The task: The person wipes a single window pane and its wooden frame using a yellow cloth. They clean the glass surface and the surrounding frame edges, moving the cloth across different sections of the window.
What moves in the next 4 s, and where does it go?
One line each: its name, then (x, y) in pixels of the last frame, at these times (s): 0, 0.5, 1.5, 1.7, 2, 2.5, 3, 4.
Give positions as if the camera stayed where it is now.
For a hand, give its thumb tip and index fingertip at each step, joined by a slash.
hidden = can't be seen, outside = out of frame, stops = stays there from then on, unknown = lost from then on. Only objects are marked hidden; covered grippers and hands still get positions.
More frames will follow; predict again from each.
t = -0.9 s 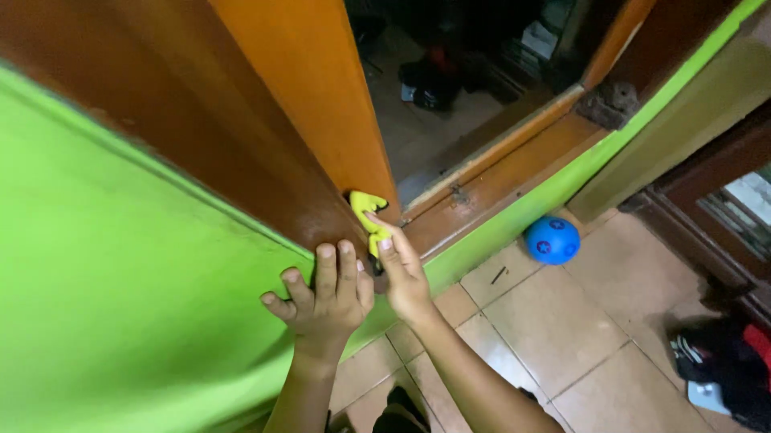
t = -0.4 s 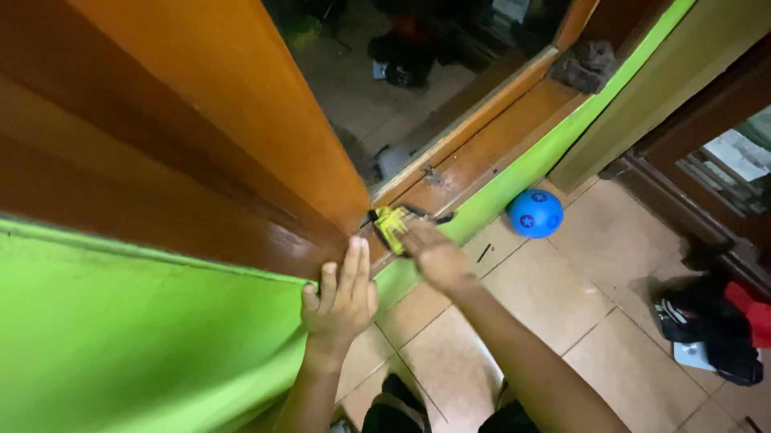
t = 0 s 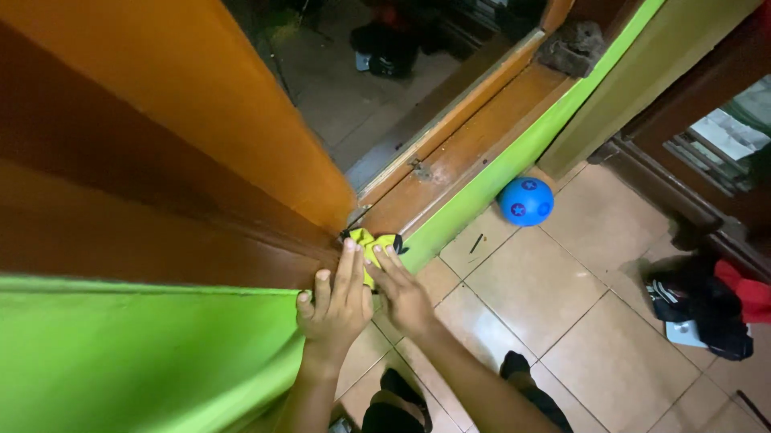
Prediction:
yellow cloth with black trim: (373, 250) (394, 228) (421, 157) (471, 135) (449, 148) (468, 134) (495, 106) (541, 96)
left hand: (356, 280)/(361, 244) (399, 296)/(411, 266) (404, 236)/(398, 198) (409, 228)/(405, 195) (439, 187)/(444, 156) (444, 187)/(445, 153) (446, 192)/(444, 155) (450, 211)/(449, 159)
right hand: (378, 283)/(365, 265) (390, 262)/(389, 238) (398, 190)/(394, 165) (470, 161)/(471, 134) (432, 194)/(431, 173) (453, 176)/(441, 152) (479, 141)/(476, 120) (529, 99)/(576, 82)

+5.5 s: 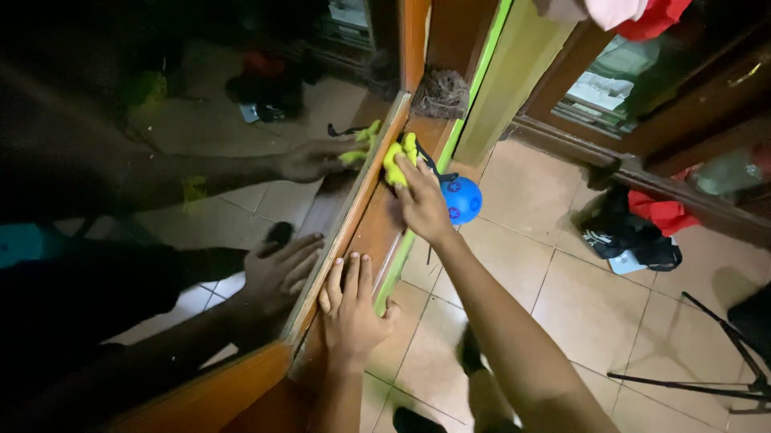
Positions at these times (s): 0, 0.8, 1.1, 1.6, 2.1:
yellow cloth with black trim: (404, 160) outside outside outside outside
left hand: (388, 303)/(366, 258) (407, 204)/(438, 149) (394, 186)/(393, 105) (391, 195)/(394, 130) outside
right hand: (401, 185)/(398, 155) outside outside outside outside

